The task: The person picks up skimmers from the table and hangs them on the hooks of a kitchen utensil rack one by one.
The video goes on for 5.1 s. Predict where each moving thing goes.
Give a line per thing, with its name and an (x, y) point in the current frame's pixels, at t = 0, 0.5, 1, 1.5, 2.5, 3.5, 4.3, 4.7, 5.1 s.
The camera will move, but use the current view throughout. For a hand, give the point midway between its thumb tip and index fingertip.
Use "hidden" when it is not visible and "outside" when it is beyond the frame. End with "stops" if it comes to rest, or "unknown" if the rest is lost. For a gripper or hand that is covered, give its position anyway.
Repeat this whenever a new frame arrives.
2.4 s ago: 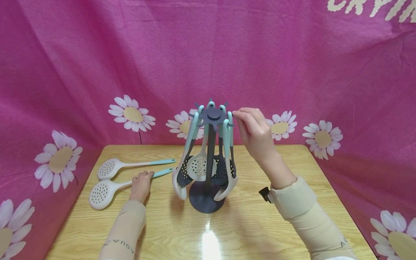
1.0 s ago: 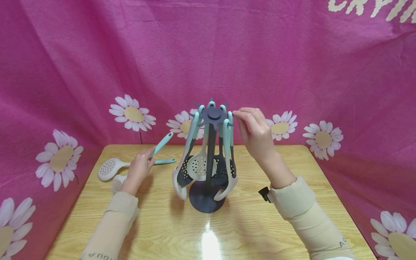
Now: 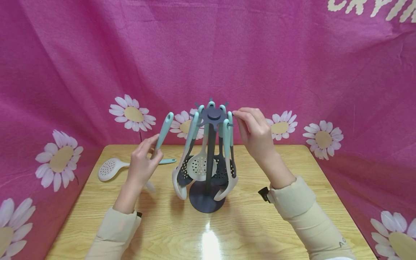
white skimmer with mint handle: (156, 151) (165, 155) (175, 158) (180, 160) (190, 162) stops
left hand: (164, 142) (173, 146) (182, 152) (187, 155) (196, 155) (194, 153) (168, 147) (164, 155) (161, 160)

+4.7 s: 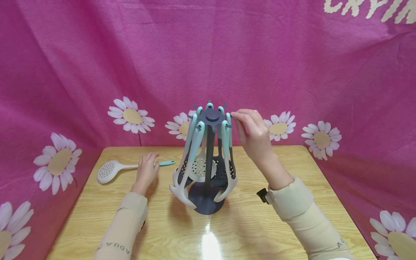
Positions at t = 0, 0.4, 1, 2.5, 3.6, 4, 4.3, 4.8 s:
white skimmer with mint handle: (132, 167) (132, 167) (134, 166) (135, 167) (134, 164) (138, 158) (147, 154) (153, 157)
left hand: (163, 157) (160, 162) (159, 162) (162, 165) (160, 160) (158, 149) (161, 146) (162, 148)

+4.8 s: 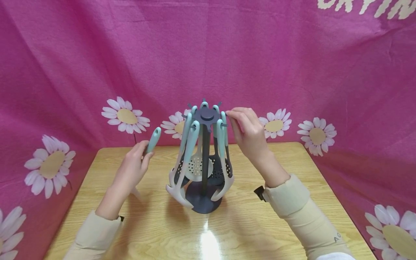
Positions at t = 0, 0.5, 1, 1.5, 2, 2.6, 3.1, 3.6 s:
white skimmer with mint handle: (144, 159) (154, 168) (184, 172) (199, 174) (202, 172) (206, 168) (207, 166) hidden
left hand: (157, 148) (167, 156) (194, 163) (209, 164) (212, 162) (213, 158) (213, 156) unknown

